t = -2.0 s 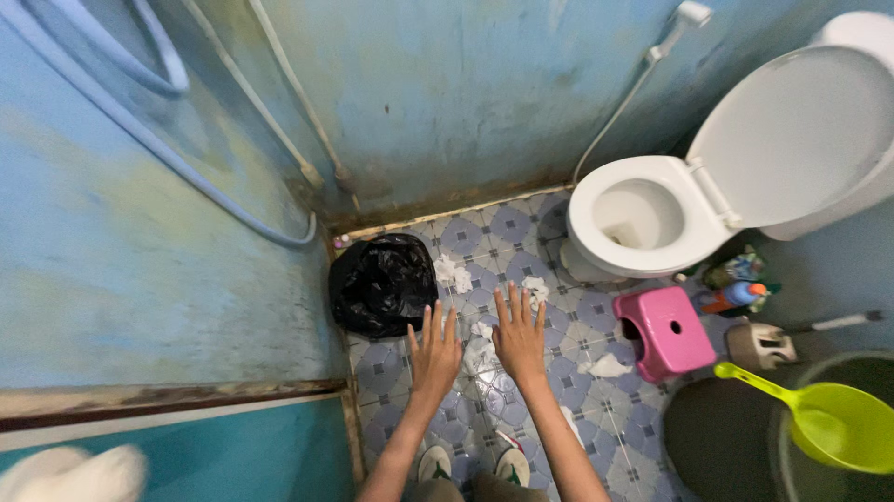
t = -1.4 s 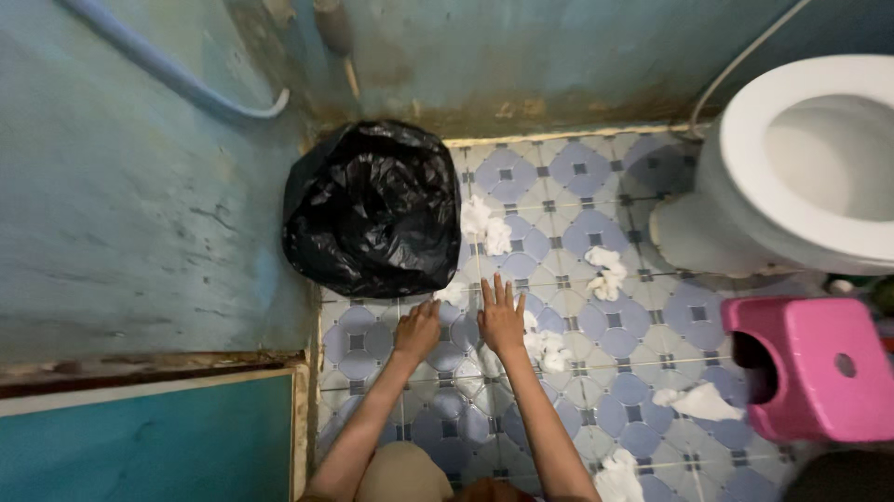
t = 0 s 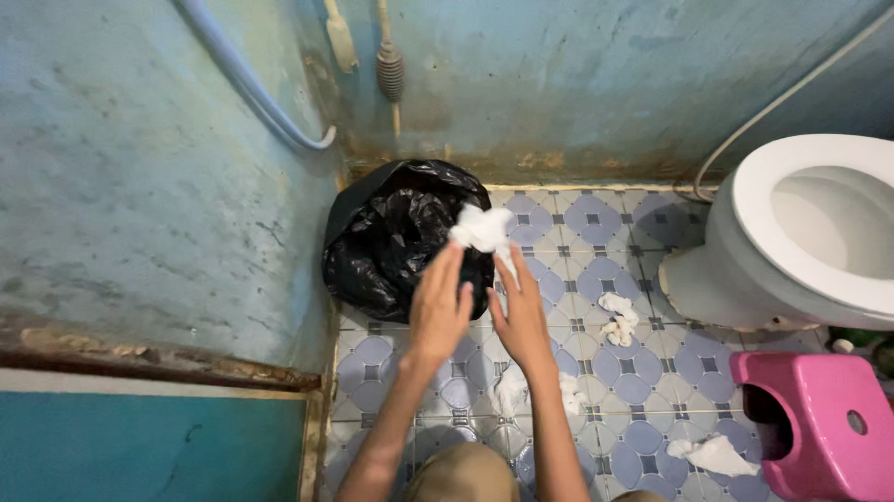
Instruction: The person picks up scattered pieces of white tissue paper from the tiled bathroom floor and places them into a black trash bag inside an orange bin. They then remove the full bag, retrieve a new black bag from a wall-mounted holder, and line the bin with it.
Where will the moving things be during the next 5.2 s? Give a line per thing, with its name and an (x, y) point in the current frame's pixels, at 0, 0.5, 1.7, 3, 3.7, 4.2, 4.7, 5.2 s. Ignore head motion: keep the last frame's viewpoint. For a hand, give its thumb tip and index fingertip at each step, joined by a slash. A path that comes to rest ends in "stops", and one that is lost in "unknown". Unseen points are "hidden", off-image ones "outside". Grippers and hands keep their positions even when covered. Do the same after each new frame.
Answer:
black trash bag: (405, 237) (402, 251) (387, 342) (405, 326) (397, 333) (402, 329) (404, 318) (397, 326)
crumpled white tissue: (481, 227) (389, 323) stops
left hand: (467, 284)/(454, 247) (397, 303)/(362, 264) (335, 340)/(317, 307) (346, 249)/(353, 245) (303, 339)/(298, 325) (395, 370)/(383, 362) (390, 324)/(389, 322) (400, 341)/(381, 313)
right hand: (490, 294)/(498, 258) (429, 302)/(463, 251) (436, 314)/(445, 305) (433, 252)/(438, 244) (457, 307)/(465, 290) (436, 298)/(430, 291) (415, 302)/(414, 300) (425, 302)/(424, 284)

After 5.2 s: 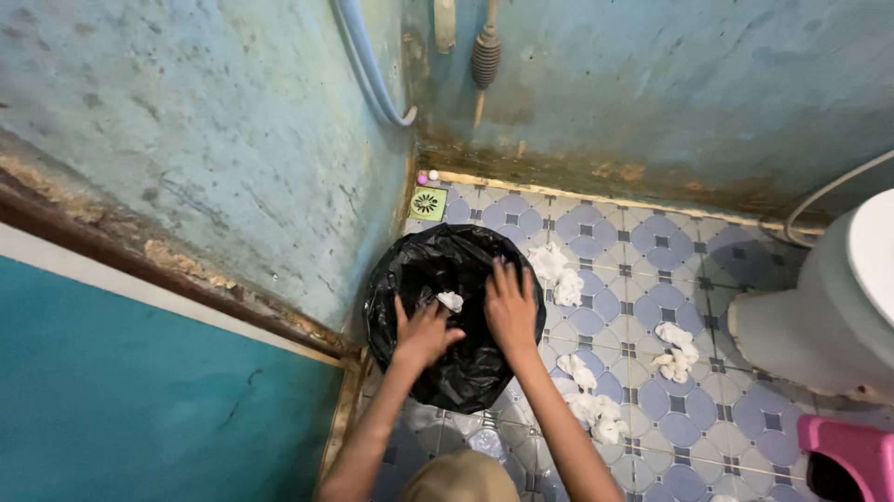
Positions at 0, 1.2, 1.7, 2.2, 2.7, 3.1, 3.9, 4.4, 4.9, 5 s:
black trash bag: (455, 315) (447, 294) (438, 308) stops
crumpled white tissue: (576, 371) (576, 371) (576, 371) (576, 371) (572, 379) (602, 342) (513, 341) (447, 341) stops
left hand: (462, 332)/(446, 301) (455, 367)/(474, 339) (537, 438)/(564, 425) (569, 374)/(595, 342) (550, 387)/(574, 370) (578, 383)/(589, 339) (455, 344)/(443, 305) (537, 434)/(549, 396) (528, 454)/(545, 436) (534, 455)/(546, 430)
right hand: (494, 298)/(495, 279) (592, 357)/(593, 352) (596, 406)/(599, 394) (586, 404)/(587, 375) (573, 414)/(586, 386) (611, 391)/(622, 360) (461, 361)/(464, 319) (567, 446)/(575, 404) (585, 494)/(582, 449) (583, 498)/(582, 450)

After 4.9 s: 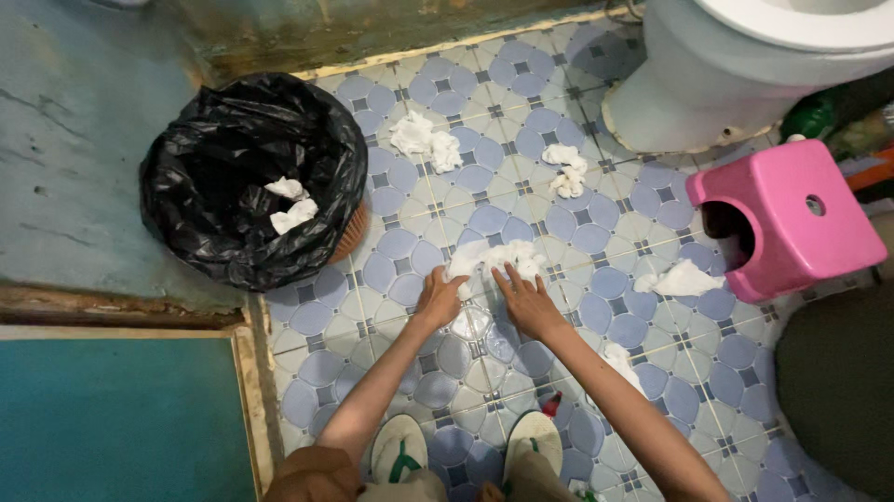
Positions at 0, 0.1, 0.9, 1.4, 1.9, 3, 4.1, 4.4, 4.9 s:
crumpled white tissue: (465, 264) (470, 264) (368, 168) (311, 166) stops
red wrapper strip: (552, 404) (552, 404) (552, 404) (552, 404) (552, 404) (552, 294) (261, 219) (255, 215) (255, 215)
left hand: (454, 301)/(465, 278) (460, 300)/(463, 272) (349, 222)/(350, 184) (291, 220)/(292, 186) (506, 275)/(516, 238) (530, 291)/(534, 282) (184, 208)/(149, 179) (203, 177)/(173, 146) (351, 97)/(349, 53)
right hand: (516, 307)/(496, 268) (516, 311)/(498, 270) (415, 231)/(407, 169) (400, 215)/(390, 147) (547, 272)/(564, 220) (571, 319)/(591, 270) (259, 194)/(233, 107) (296, 148)/(283, 60) (394, 77)/(404, 17)

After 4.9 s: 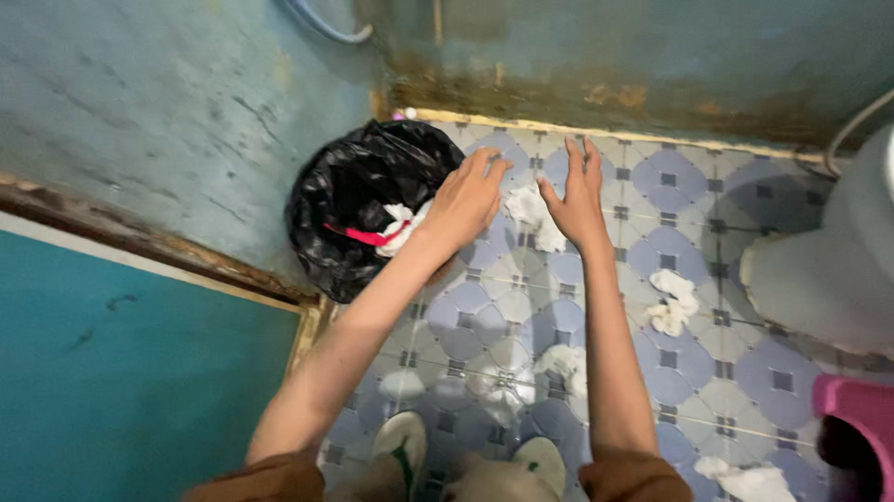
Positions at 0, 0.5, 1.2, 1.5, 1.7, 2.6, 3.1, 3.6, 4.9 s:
crumpled white tissue: (525, 205) (534, 206) (544, 207) (545, 207) (546, 202) (405, 168) (398, 216) stops
crumpled white tissue: (550, 236) (550, 236) (550, 236) (550, 236) (550, 236) (550, 236) (550, 236) (550, 236) (581, 183)
left hand: (492, 193)/(506, 161) (549, 191)/(553, 161) (533, 233)/(539, 222) (533, 224)/(533, 210) (548, 224)/(547, 198) (383, 137)/(376, 131) (457, 161)/(455, 149) (563, 214)/(566, 168) (565, 197)/(580, 180)
right hand: (539, 183)/(571, 139) (580, 188)/(598, 139) (564, 230)/(575, 197) (568, 229)/(581, 195) (571, 229)/(586, 192) (486, 165)/(483, 115) (521, 196)/(524, 139) (618, 230)/(640, 179) (619, 227)/(638, 180)

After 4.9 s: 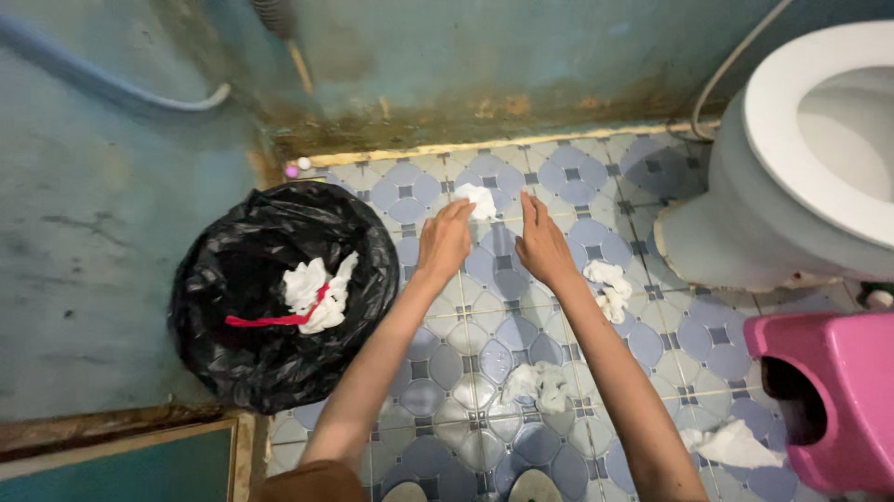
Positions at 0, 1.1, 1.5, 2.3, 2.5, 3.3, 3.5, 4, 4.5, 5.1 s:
crumpled white tissue: (476, 201) (369, 248) (310, 274) (310, 274) (310, 274) (310, 274) (310, 274) (310, 274) (310, 274) hidden
crumpled white tissue: (605, 273) (605, 273) (605, 273) (604, 274) (600, 283) (596, 287) (599, 279) (558, 217) (471, 143) (300, 257)
left hand: (463, 223)/(472, 203) (321, 275)/(302, 233) (455, 277)/(445, 236) (598, 290)/(602, 259) (581, 297)/(586, 268) (570, 293)/(564, 270) (569, 289)/(560, 262) (538, 274)/(540, 230) (435, 257)/(408, 197) (256, 302)/(226, 263)
right hand: (522, 240)/(527, 191) (365, 264)/(357, 211) (496, 264)/(509, 210) (633, 304)/(647, 272) (622, 310)/(634, 282) (584, 303)/(592, 277) (580, 291)/(594, 263) (565, 255)/(579, 212) (453, 223)/(457, 162) (290, 307)/(250, 260)

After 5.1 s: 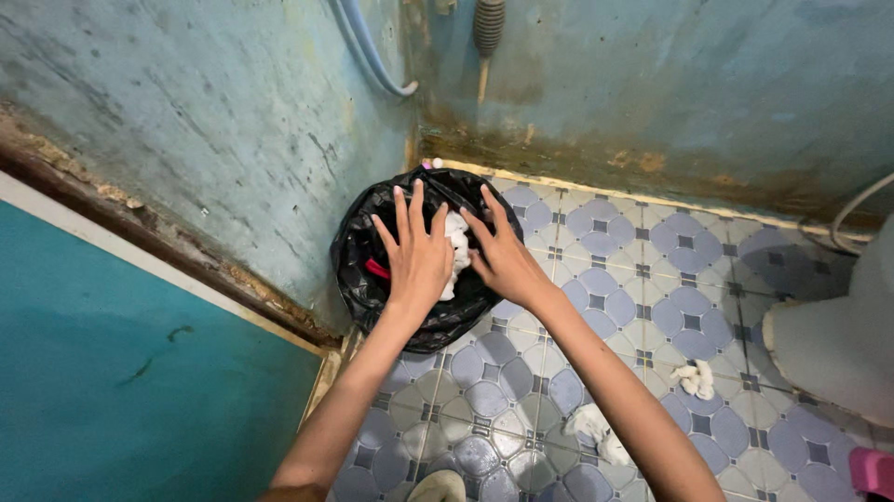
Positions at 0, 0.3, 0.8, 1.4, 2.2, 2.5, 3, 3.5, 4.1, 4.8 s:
crumpled white tissue: (694, 378) (694, 378) (694, 378) (694, 378) (696, 378) (733, 359) (729, 276) (479, 208) (440, 241) (440, 241)
left hand: (448, 243)/(442, 205) (485, 252)/(484, 210) (624, 295)/(644, 259) (655, 346)/(666, 339) (636, 346)/(650, 339) (634, 339)/(653, 327) (641, 279)/(666, 247) (436, 222)/(423, 180) (404, 240)/(384, 194) (578, 321)/(592, 281)
right hand: (473, 253)/(466, 206) (517, 263)/(523, 203) (667, 322)/(696, 274) (721, 409)/(751, 376) (711, 418)/(718, 384) (755, 393)/(761, 355) (752, 328)/(764, 275) (527, 239)/(505, 192) (460, 238)/(461, 183) (611, 310)/(624, 260)

